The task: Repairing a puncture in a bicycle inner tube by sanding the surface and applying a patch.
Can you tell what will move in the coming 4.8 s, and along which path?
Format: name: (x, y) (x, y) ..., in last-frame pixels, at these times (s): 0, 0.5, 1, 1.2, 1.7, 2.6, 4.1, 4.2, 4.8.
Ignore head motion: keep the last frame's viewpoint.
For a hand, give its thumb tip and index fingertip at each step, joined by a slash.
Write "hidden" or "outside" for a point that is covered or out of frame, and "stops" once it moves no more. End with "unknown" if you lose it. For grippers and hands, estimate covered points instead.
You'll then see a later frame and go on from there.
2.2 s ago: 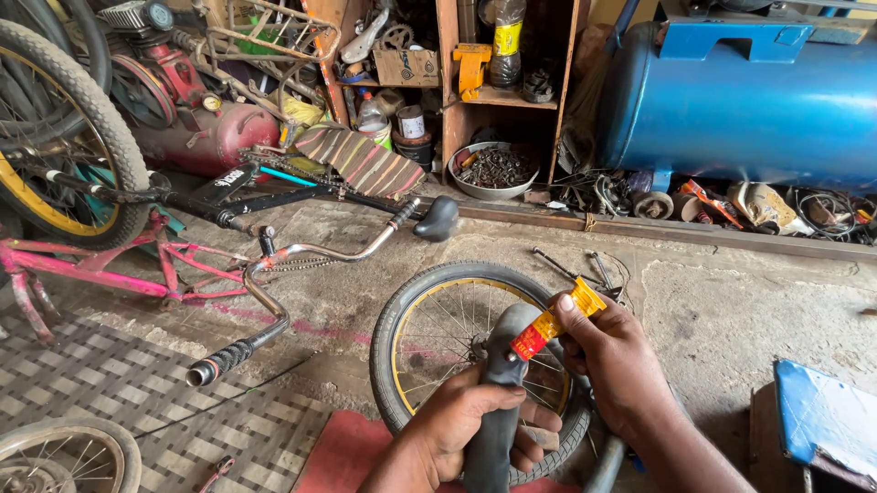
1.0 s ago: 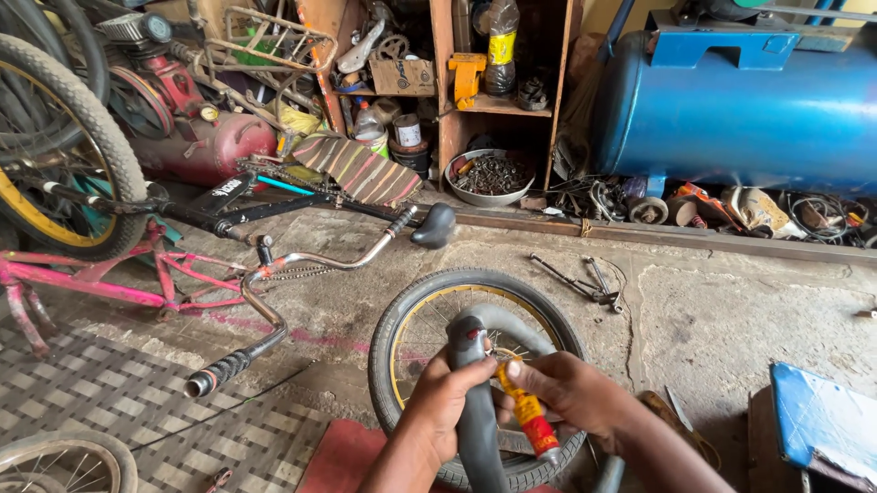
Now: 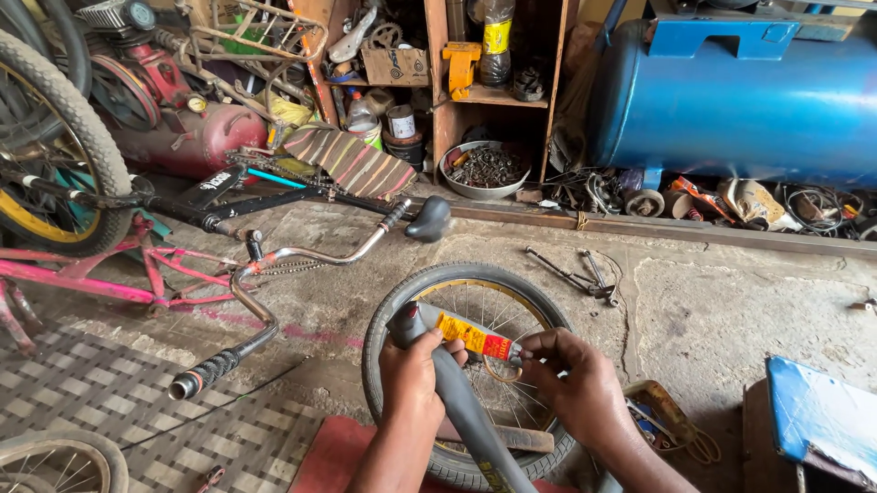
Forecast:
grey rubber inner tube: (456, 394) (459, 390) (456, 396) (457, 398) (507, 407) (496, 398) (501, 386) (506, 381) (490, 393)
yellow and red glue tube: (477, 338) (481, 339) (526, 366) (568, 410) (595, 442) stops
left hand: (438, 331)/(426, 318) (445, 331)/(437, 319) (469, 339)/(464, 325) (478, 348)/(478, 341) (523, 383)/(534, 377) (513, 364)/(533, 370) (530, 391)/(518, 354) (530, 394)/(516, 351) (517, 376)/(517, 364)
right hand: (526, 367)/(523, 351) (530, 352)/(526, 360) (570, 345)/(565, 353) (562, 360)/(563, 359) (566, 345)/(560, 324) (548, 389)/(522, 342) (550, 386)/(513, 338) (545, 390)/(504, 337) (552, 386)/(522, 326)

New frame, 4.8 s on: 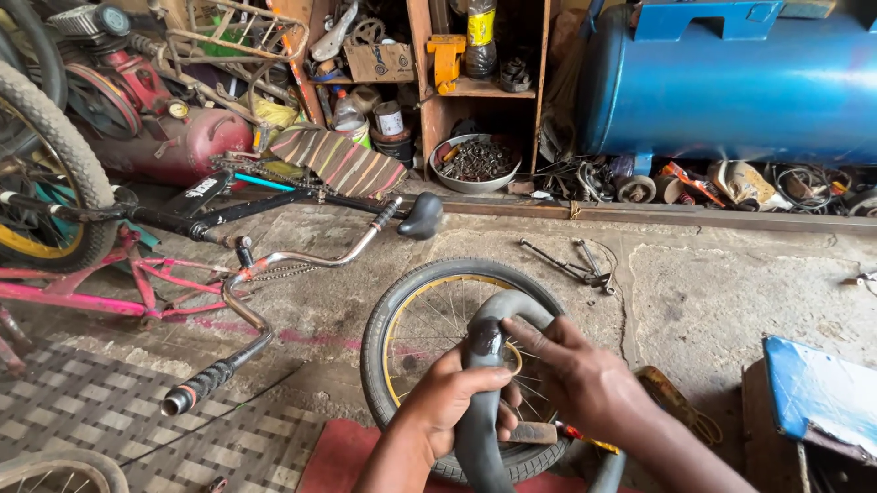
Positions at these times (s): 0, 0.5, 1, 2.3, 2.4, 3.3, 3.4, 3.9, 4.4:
grey rubber inner tube: (480, 390) (480, 399) (475, 392) (487, 366) (492, 366) (474, 397) stops
small rubber tire patch: hidden hidden hidden (529, 381) (529, 379) (503, 369) (504, 371) (499, 365) (511, 367)
blue patch backing film: hidden hidden hidden (529, 381) (529, 379) (503, 369) (504, 371) (499, 365) (510, 370)
left hand: (505, 371)/(506, 358) (500, 369)/(509, 371) (490, 362)/(502, 358) (524, 386)/(509, 346) (526, 389)/(510, 347) (502, 367)/(486, 339) (503, 368)/(488, 340) (499, 363)/(484, 336) (503, 358)/(493, 348)
right hand: (542, 378)/(508, 320) (532, 390)/(500, 327) (535, 388)/(501, 333) (561, 339)/(519, 309) (564, 336)/(521, 315) (527, 359)/(526, 331) (525, 362)/(524, 336) (531, 354)/(540, 327) (521, 356)/(538, 328)

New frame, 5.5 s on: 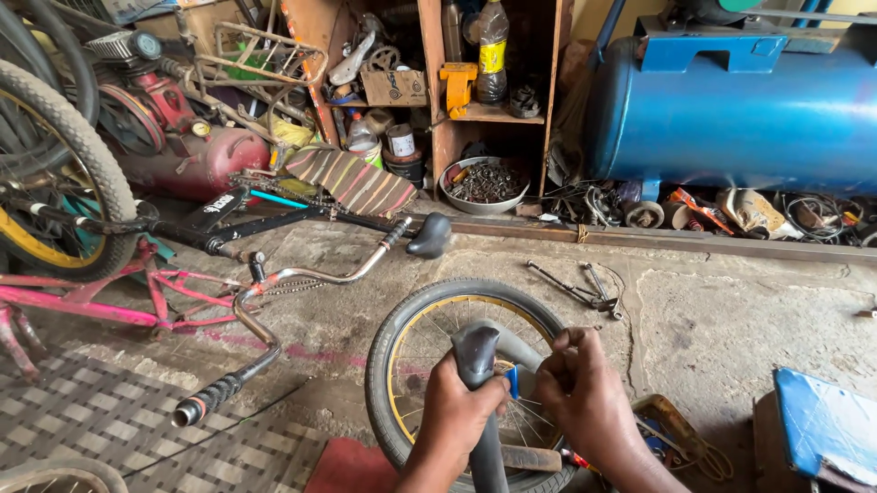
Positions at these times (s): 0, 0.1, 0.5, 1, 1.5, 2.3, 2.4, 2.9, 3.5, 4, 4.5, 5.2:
grey rubber inner tube: (480, 383) (473, 375) (473, 375) (516, 384) (491, 340) (466, 370) (468, 367) (476, 357) (479, 374) (484, 377) (487, 383) (489, 383)
small rubber tire patch: (528, 379) (529, 378) (552, 354) (571, 280) (468, 225) (559, 342) (554, 332) (541, 316) (525, 345) (531, 342) (505, 366) (503, 369)
blue patch backing film: (513, 382) (510, 381) (490, 355) (538, 457) hidden hidden hidden (623, 439) stops
left hand: (504, 382)/(493, 369) (497, 382)/(491, 367) (497, 384)/(483, 348) (525, 444)/(526, 375) (511, 386)/(507, 347) (476, 382)/(482, 338) (476, 381)/(488, 339) (482, 378)/(498, 338) (484, 400)/(501, 357) (491, 398)/(503, 362) (498, 401)/(510, 358) (499, 402)/(511, 360)
right hand: (545, 377)/(560, 344) (550, 375)/(564, 347) (574, 353)/(570, 350) (582, 299)/(596, 279) (493, 219)/(507, 188) (593, 335)/(574, 330) (589, 333)/(573, 326) (552, 318)/(548, 319) (543, 351)/(537, 341) (549, 343)/(542, 330) (528, 365)/(512, 353) (527, 363)/(514, 353)

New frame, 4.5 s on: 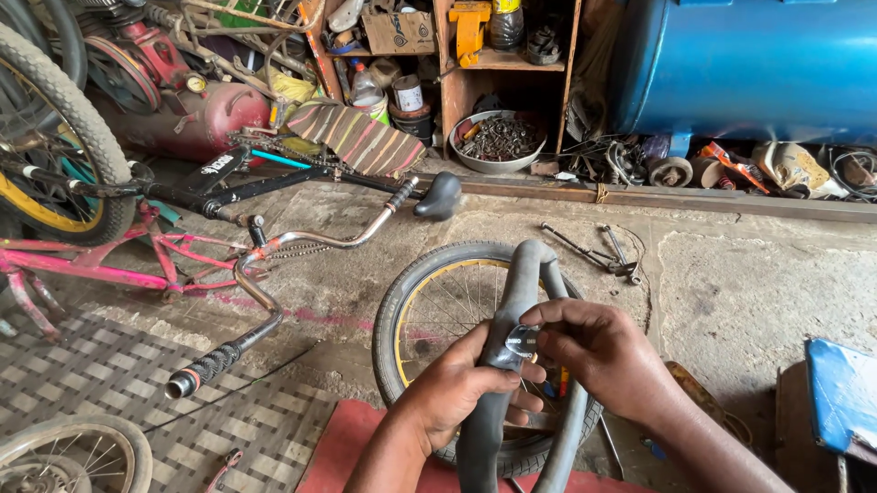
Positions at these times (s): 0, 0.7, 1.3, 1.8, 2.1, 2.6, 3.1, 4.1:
grey rubber inner tube: (502, 359) (503, 359) (503, 355) (501, 366) (494, 372) (494, 376) (495, 374) (496, 362)
small rubber tire patch: (521, 341) (518, 344) (535, 327) (526, 330) (523, 340) (523, 342) (518, 338) (517, 345)
left hand: (513, 379)/(526, 332) (514, 380)/(528, 334) (510, 378)/(529, 342) (497, 370)/(530, 343) (495, 369)/(529, 343) (496, 369)/(528, 346) (499, 369)/(527, 344) (517, 378)/(526, 330)
right hand: (546, 340)/(528, 327) (545, 338)/(530, 327) (556, 328)/(550, 320) (544, 321)/(538, 315) (536, 332)/(531, 330) (536, 335)/(530, 332) (534, 337)/(525, 327) (538, 352)/(534, 338)

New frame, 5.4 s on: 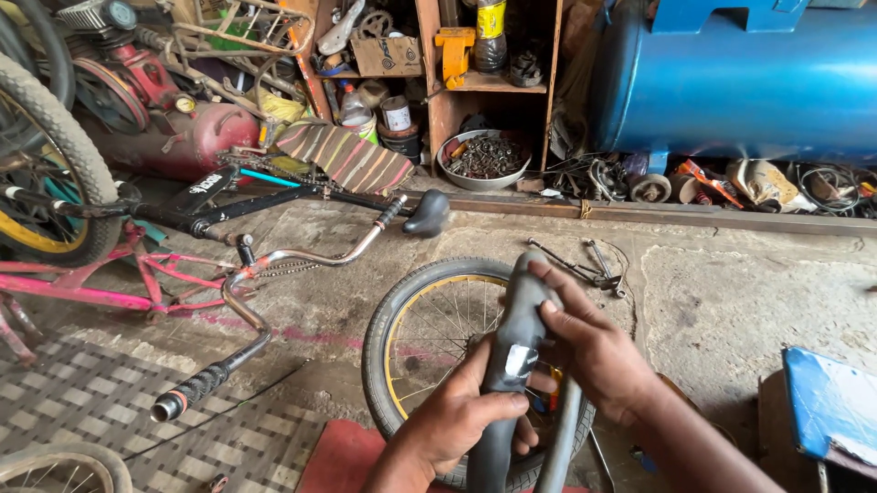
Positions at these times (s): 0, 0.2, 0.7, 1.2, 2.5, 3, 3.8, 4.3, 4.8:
grey rubber inner tube: (506, 377) (505, 378) (497, 351) (488, 364) (478, 377) (471, 356) (468, 342) stops
small rubber tire patch: (518, 360) (515, 366) (507, 364) hidden (478, 340) stops
left hand: (521, 403)/(530, 340) (528, 398)/(522, 357) (507, 351)/(510, 367) (489, 340)/(482, 357) (485, 350)/(486, 356) (471, 339)/(476, 345) (472, 334)/(472, 339) (476, 335)/(472, 339) (476, 341)/(472, 345)
right hand: (545, 301)/(534, 266) (542, 313)/(537, 263) (526, 326)/(524, 277) (498, 353)/(485, 361) (500, 380)/(498, 344) (490, 386)/(498, 348) (488, 401)/(480, 332) (496, 394)/(489, 323) (498, 377)/(485, 339)

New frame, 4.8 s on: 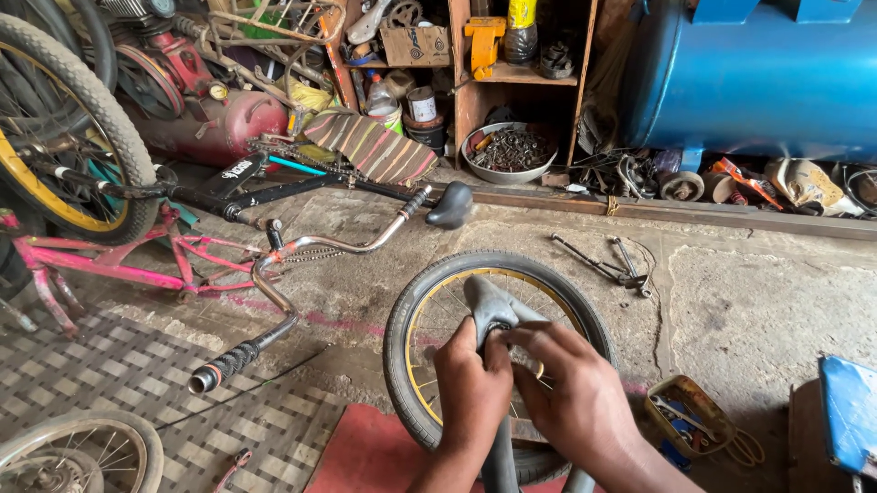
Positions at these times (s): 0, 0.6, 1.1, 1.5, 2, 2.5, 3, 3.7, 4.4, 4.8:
grey rubber inner tube: (495, 336) (498, 352) (499, 352) (506, 353) (523, 369) (513, 372) (499, 377) (497, 377) (516, 378) (502, 391)
small rubber tire patch: (496, 330) (500, 331) (500, 331) (511, 336) (529, 340) (515, 331) (501, 319) (500, 324) (517, 337) (509, 352)
left hand: (497, 334)/(493, 338) (501, 336)/(497, 340) (505, 335)/(500, 340) (514, 340)/(509, 350) (532, 349)/(527, 360) (509, 332)/(516, 351) (503, 331)/(504, 329) (506, 338)/(508, 330) (515, 350)/(497, 348) (500, 353)/(490, 351)
right hand: (519, 371)/(508, 331) (521, 370)/(508, 334) (519, 368)/(508, 335) (531, 349)/(530, 336) (543, 347)/(550, 335) (523, 372)/(538, 361) (544, 341)/(550, 342) (577, 313)/(565, 315) (531, 342)/(546, 330) (529, 341)/(514, 350)

